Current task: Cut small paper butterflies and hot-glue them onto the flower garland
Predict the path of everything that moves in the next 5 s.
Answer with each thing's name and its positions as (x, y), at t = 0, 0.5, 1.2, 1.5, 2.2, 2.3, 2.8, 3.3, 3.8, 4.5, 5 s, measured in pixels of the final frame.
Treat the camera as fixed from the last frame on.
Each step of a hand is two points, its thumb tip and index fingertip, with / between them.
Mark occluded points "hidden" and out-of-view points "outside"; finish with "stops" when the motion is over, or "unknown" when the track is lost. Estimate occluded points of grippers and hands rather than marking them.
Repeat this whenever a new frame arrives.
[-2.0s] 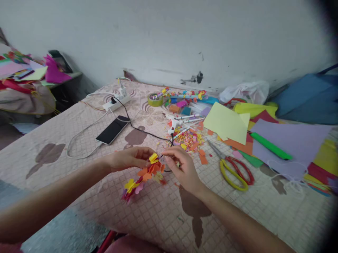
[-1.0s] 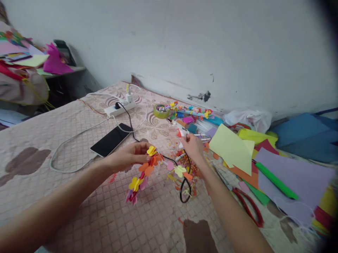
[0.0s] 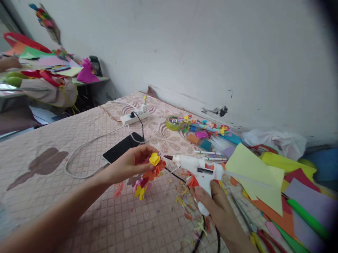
white hot glue gun: (200, 172) (198, 174) (198, 175) (198, 177) (200, 179) (200, 178) (199, 180) (200, 181) (201, 181) (197, 182) (197, 180)
right hand: (195, 188)/(193, 194) (192, 189)/(194, 198) (192, 191)/(190, 193) (193, 193)/(195, 201) (194, 194)/(195, 204) (194, 192)/(196, 206) (194, 196)/(188, 197) (194, 197)/(189, 199) (195, 197)/(185, 181) (191, 201)/(184, 181) (189, 197)/(181, 179)

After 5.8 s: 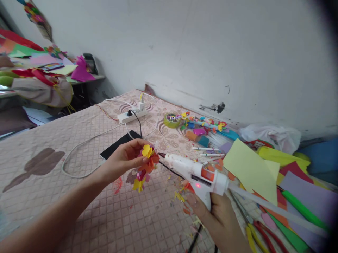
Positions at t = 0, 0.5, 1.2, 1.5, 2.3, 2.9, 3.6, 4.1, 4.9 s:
colorful paper flower garland: (145, 167) (140, 168) (144, 174) (144, 174) (145, 176) (145, 190) (147, 199) (147, 197) (147, 191)
white hot glue gun: (197, 177) (183, 142) (175, 143) stops
left hand: (149, 159)/(151, 149) (144, 156)/(148, 144) (149, 163)/(153, 148) (150, 165)/(154, 150) (150, 164)/(154, 150) (151, 170)/(156, 157) (153, 180)/(158, 167) (155, 180)/(159, 169) (153, 178)/(161, 162)
right hand: (189, 196)/(182, 182) (178, 146)/(179, 148) (172, 171)/(165, 158) (169, 173)/(162, 159) (166, 178)/(155, 160) (168, 179)/(155, 167) (166, 185)/(152, 184) (175, 178)/(164, 168) (188, 169)/(180, 174)

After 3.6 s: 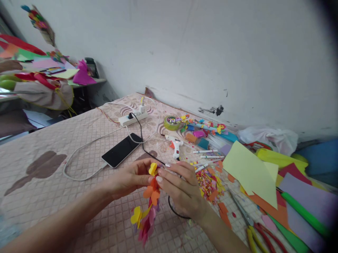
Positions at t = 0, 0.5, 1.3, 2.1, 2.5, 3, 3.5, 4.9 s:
colorful paper flower garland: (149, 200) (150, 198) (150, 192) (143, 211) (168, 192) (186, 182) (191, 199) (203, 199)
left hand: (155, 182)/(160, 169) (157, 181)/(161, 170) (156, 179)/(163, 164) (164, 196)/(171, 175) (186, 172)/(182, 161) (202, 164)/(195, 158) (215, 183)/(199, 167) (201, 211)/(199, 195)
right hand: (168, 187)/(155, 185) (176, 179)/(167, 170) (189, 170)/(182, 176) (193, 194)/(190, 183) (196, 206)/(189, 200) (183, 216)/(187, 198) (190, 222)/(191, 211) (230, 227)/(225, 209)

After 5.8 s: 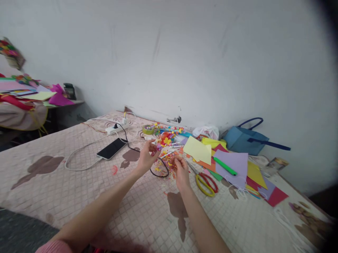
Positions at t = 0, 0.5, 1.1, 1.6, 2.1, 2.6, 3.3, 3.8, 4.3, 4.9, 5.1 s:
colorful paper flower garland: (162, 143) (162, 142) (165, 146) (164, 148) (167, 153) (168, 158) (170, 151) (170, 143) stops
left hand: (160, 152)/(156, 141) (158, 151)/(155, 141) (161, 153)/(157, 143) (162, 152)/(161, 147) (163, 157)/(162, 158) (164, 160)/(165, 163) (160, 153)/(170, 161) (152, 145)/(155, 147) (152, 150)/(151, 156) (149, 142)/(148, 141) (167, 144)/(168, 142)
right hand: (175, 159)/(174, 158) (173, 160)/(173, 159) (181, 154)/(180, 153) (187, 151)/(185, 151) (184, 143)/(183, 137) (184, 146)/(180, 136) (184, 140)/(182, 133) (179, 132)/(180, 126) (175, 130)/(178, 124) (174, 131)/(177, 124) (173, 132)/(176, 125)

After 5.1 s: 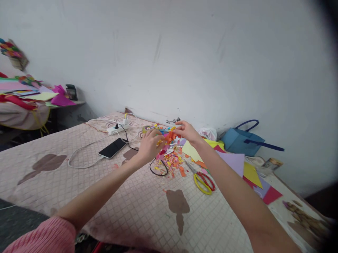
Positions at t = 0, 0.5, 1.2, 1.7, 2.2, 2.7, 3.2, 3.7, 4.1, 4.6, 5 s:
colorful paper flower garland: (168, 142) (169, 143) (173, 137) (168, 131) (165, 132) (164, 133) (161, 131) (160, 131) (159, 131) (155, 129) (157, 134)
left hand: (167, 143)/(167, 142) (152, 129)/(154, 135) (124, 141)/(124, 148) (158, 139)/(158, 138) unknown
right hand: (172, 132)/(175, 125) (173, 133)/(176, 126) (180, 126)/(183, 121) (175, 120)/(177, 115) (171, 119)/(173, 113) (171, 118)/(173, 112) (181, 132)/(182, 132) (167, 145)/(165, 147) (171, 153)/(173, 158) (194, 158)/(195, 160) (214, 151)/(211, 154)

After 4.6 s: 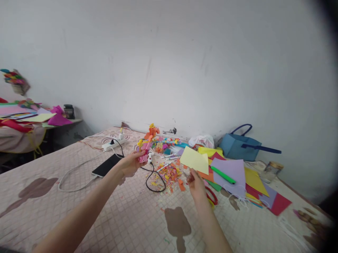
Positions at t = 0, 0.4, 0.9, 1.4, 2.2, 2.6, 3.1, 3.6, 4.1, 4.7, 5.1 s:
colorful paper flower garland: (147, 143) (150, 148) (156, 146) (153, 147) (130, 131) (146, 128) (147, 135) (148, 137) stops
left hand: (145, 153)/(145, 151) (149, 158)/(148, 156) (154, 158)/(151, 150) (149, 158)/(144, 150) (124, 142)/(121, 133) (142, 132)/(140, 130) (146, 137)/(143, 136) unknown
right hand: (190, 170)/(192, 172) (208, 161)/(205, 165) (167, 162)/(168, 159) (185, 151)/(184, 154) (203, 169)/(201, 174) (194, 173)/(193, 178) (191, 175)/(190, 183) (189, 176)/(189, 184) (188, 176)/(186, 180) (189, 177)/(173, 173) (206, 172)/(205, 170)

